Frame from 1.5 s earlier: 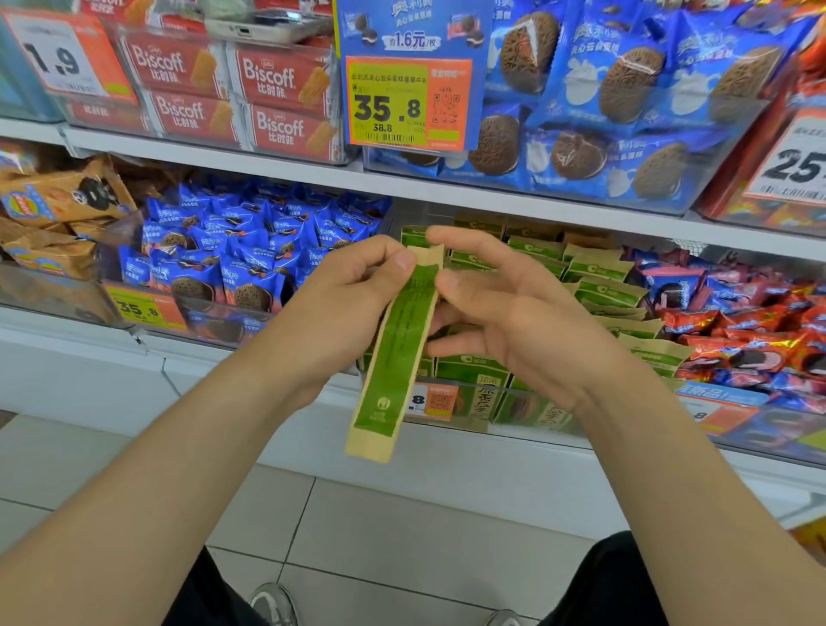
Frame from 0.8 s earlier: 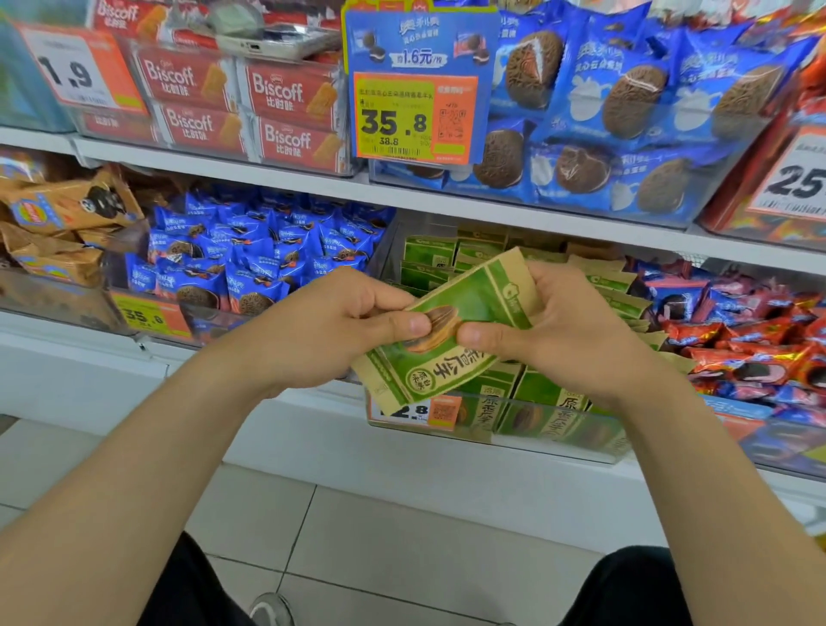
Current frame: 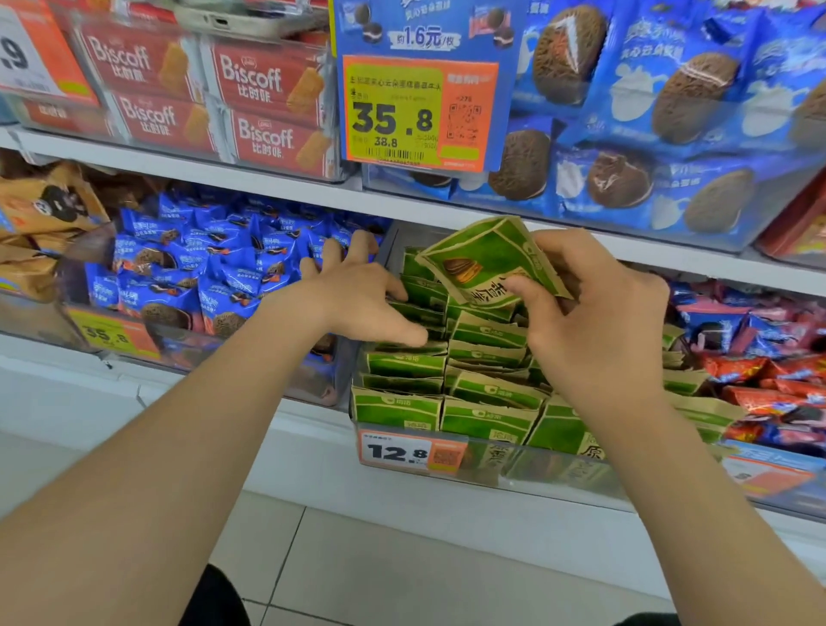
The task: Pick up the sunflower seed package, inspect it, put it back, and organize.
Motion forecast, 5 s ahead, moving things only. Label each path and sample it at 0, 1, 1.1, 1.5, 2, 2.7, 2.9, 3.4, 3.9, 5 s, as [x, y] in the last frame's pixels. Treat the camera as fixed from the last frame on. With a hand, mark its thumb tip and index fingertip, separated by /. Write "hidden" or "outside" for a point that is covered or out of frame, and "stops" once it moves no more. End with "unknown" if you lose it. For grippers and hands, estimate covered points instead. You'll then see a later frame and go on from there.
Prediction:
green sunflower seed packet: [490, 263] [512, 261] [501, 253] [435, 280] [417, 274] [424, 271] hidden hidden hidden hidden
green sunflower seed packet: hidden hidden hidden hidden hidden hidden [418, 258] [428, 276] [443, 335] [444, 363]
left hand: [420, 340]/[409, 304] [396, 283]/[401, 293] [406, 294]/[401, 295] [419, 318]/[414, 320] [418, 323]/[410, 328] [422, 322]/[408, 272] [418, 327]/[410, 286] [387, 307]/[405, 303] [381, 233]/[406, 265] [428, 287]/[447, 304]
right hand: [514, 275]/[524, 248] [566, 262]/[555, 230] [557, 255]/[550, 223] [466, 278]/[454, 255] [456, 277]/[445, 270] [449, 278]/[440, 258] [446, 284]/[438, 266] [465, 277]/[462, 266] [497, 250]/[499, 251] [478, 281]/[455, 325]

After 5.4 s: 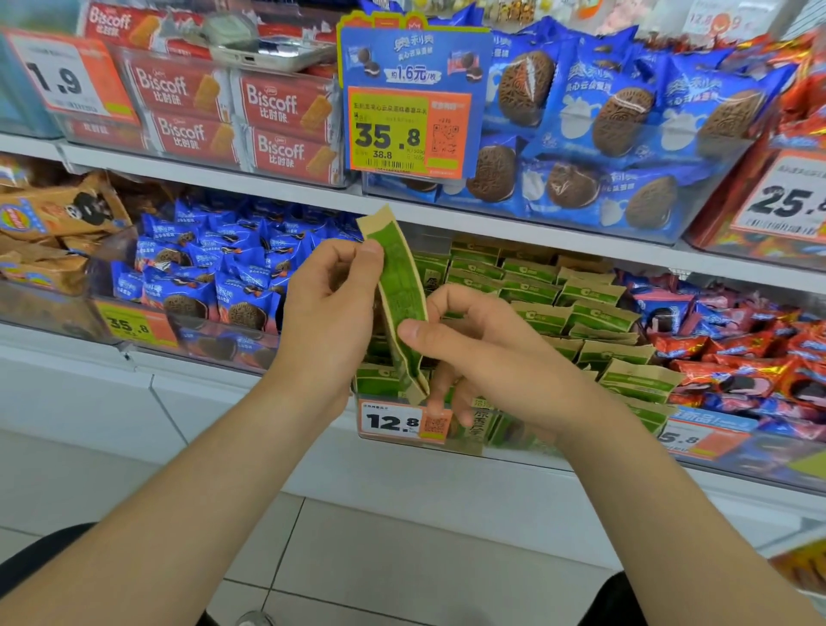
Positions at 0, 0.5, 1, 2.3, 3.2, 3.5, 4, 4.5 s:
green sunflower seed packet: [400, 299] [428, 278] [430, 290] [434, 283] [430, 358] [400, 365] [442, 327] [441, 262]
left hand: [374, 237]/[384, 273] [427, 309]/[435, 330] [410, 306]/[436, 322] [432, 328]/[445, 305] [406, 280]/[420, 312] [415, 285]/[430, 314] [402, 315]/[413, 346] [378, 285]/[386, 293]
right hand: [405, 329]/[426, 341] [444, 294]/[440, 321] [444, 285]/[439, 296] [451, 290]/[438, 313] [446, 284]/[428, 321] [440, 301]/[435, 286] [472, 288]/[479, 281] [460, 270]/[456, 238]

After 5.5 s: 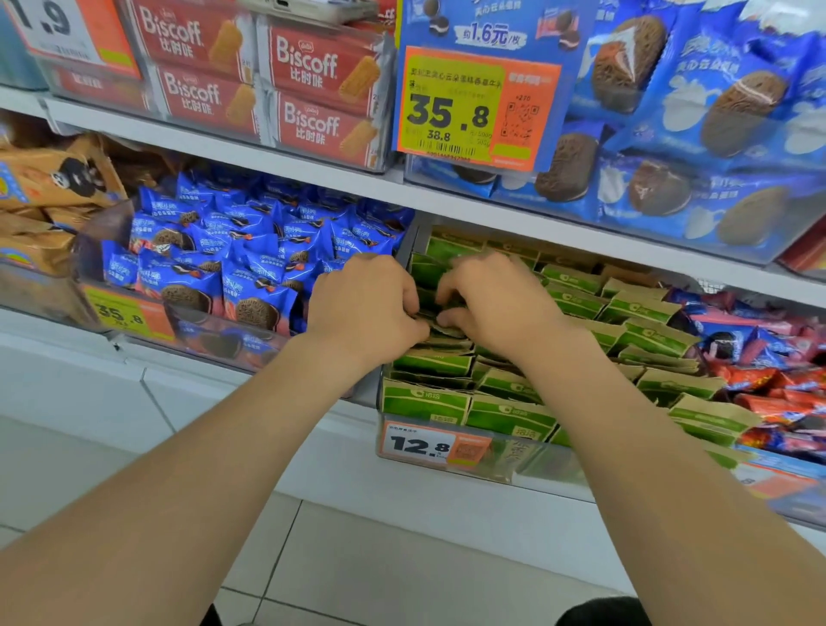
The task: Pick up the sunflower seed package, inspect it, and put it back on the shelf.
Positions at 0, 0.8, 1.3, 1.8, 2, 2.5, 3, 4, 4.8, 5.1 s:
green sunflower seed packet: [452, 247] [452, 247] [452, 247] [452, 247] [429, 257] [425, 270] [572, 291] outside outside hidden
left hand: [424, 315]/[418, 306] [407, 293]/[415, 289] [402, 305]/[405, 288] [414, 305]/[410, 300] [429, 307]/[420, 308] [414, 307]/[414, 270] [399, 249]/[419, 253] [588, 313]/[577, 342] [550, 318]/[535, 368] [612, 416]/[592, 443]
right hand: [438, 313]/[440, 300] [447, 284]/[443, 248] [445, 282]/[439, 254] [435, 299]/[421, 295] [455, 260]/[455, 266] [450, 274]/[451, 281] [560, 237]/[583, 160] [600, 342]/[570, 341] [562, 417]/[563, 384] [644, 366]/[603, 410]

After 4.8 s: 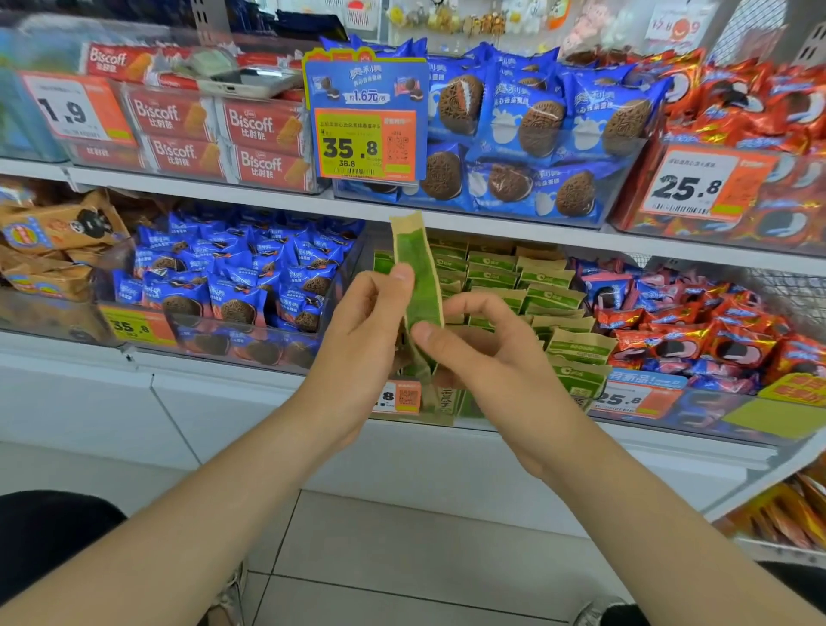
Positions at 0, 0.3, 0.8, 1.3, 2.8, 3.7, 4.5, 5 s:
green sunflower seed packet: [418, 287] [435, 288] [441, 286] [457, 287] [440, 394] [460, 391] [429, 255] [383, 258]
left hand: [409, 270]/[417, 309] [455, 327]/[451, 350] [427, 329]/[429, 347] [434, 334]/[441, 326] [436, 325]/[439, 342] [447, 380]/[456, 394] [398, 278]/[401, 246] [389, 283]/[389, 272]
right hand: [422, 330]/[434, 316] [471, 293]/[459, 329] [465, 295]/[452, 321] [492, 283]/[462, 287] [456, 310]/[454, 354] [474, 303]/[515, 320] [467, 277]/[449, 240] [426, 271]/[399, 247]

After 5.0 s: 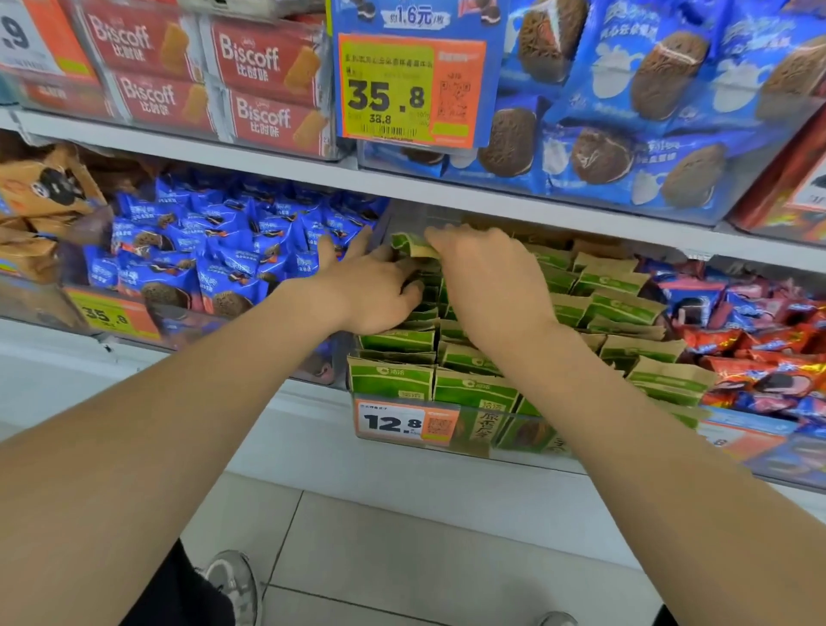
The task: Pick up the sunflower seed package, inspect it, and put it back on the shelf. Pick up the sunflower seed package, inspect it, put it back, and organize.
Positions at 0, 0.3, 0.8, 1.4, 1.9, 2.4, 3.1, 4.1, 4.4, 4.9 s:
green sunflower seed packet: [416, 248] [411, 249] [415, 253] [415, 250] [425, 232] stops
green sunflower seed packet: [472, 404] [472, 404] [472, 404] [472, 404] [472, 404] [472, 404] [472, 404] [472, 404] [472, 404] [487, 314]
left hand: [419, 278]/[417, 263] [414, 290]/[409, 272] [406, 299]/[386, 257] [407, 301]/[385, 263] [404, 303]/[386, 261] [420, 318]/[415, 297] [436, 371]/[439, 328] [415, 351]/[412, 327] [411, 360]/[416, 320] [408, 357]/[417, 325]
right hand: [470, 267]/[436, 235] [434, 262]/[418, 237] [409, 265]/[419, 227] [443, 248]/[436, 238] [421, 275]/[431, 235] [460, 278]/[471, 306] [460, 374]/[491, 387] [464, 355]/[474, 340] [460, 411]/[460, 362] [555, 270]/[555, 270]

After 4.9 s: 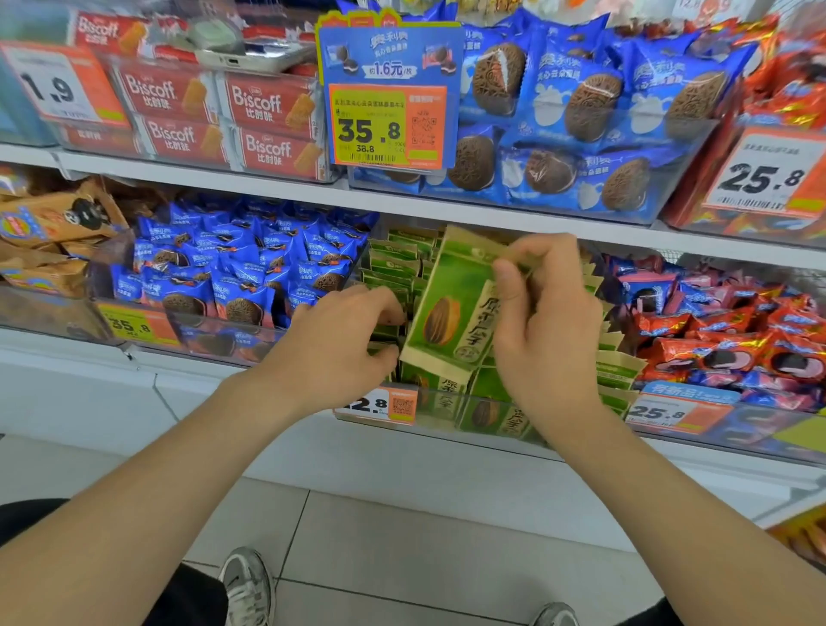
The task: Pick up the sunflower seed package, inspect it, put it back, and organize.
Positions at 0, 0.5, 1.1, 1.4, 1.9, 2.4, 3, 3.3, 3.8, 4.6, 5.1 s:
green sunflower seed packet: [458, 305] [440, 370] [496, 367] [500, 362] [473, 274] [497, 291] [506, 277] [476, 274] [461, 291] [464, 316] [482, 275]
left hand: [397, 347]/[404, 320] [421, 304]/[417, 294] [499, 300]/[479, 317] [477, 305]/[479, 334] [447, 275]/[455, 302] [476, 338]/[483, 356] [472, 306]/[467, 311] [446, 314]/[455, 298] [468, 323]/[475, 307] [449, 321]/[454, 315] [470, 319]/[478, 312]
right hand: [511, 266]/[511, 266] [493, 281]/[482, 272] [509, 289]/[493, 334] [512, 282]/[497, 333] [473, 307]/[504, 326] [511, 289]/[504, 332] [511, 287]/[503, 275] [504, 298]/[482, 300] [497, 305]/[483, 307] [490, 320]/[468, 308] [486, 307]/[484, 275]

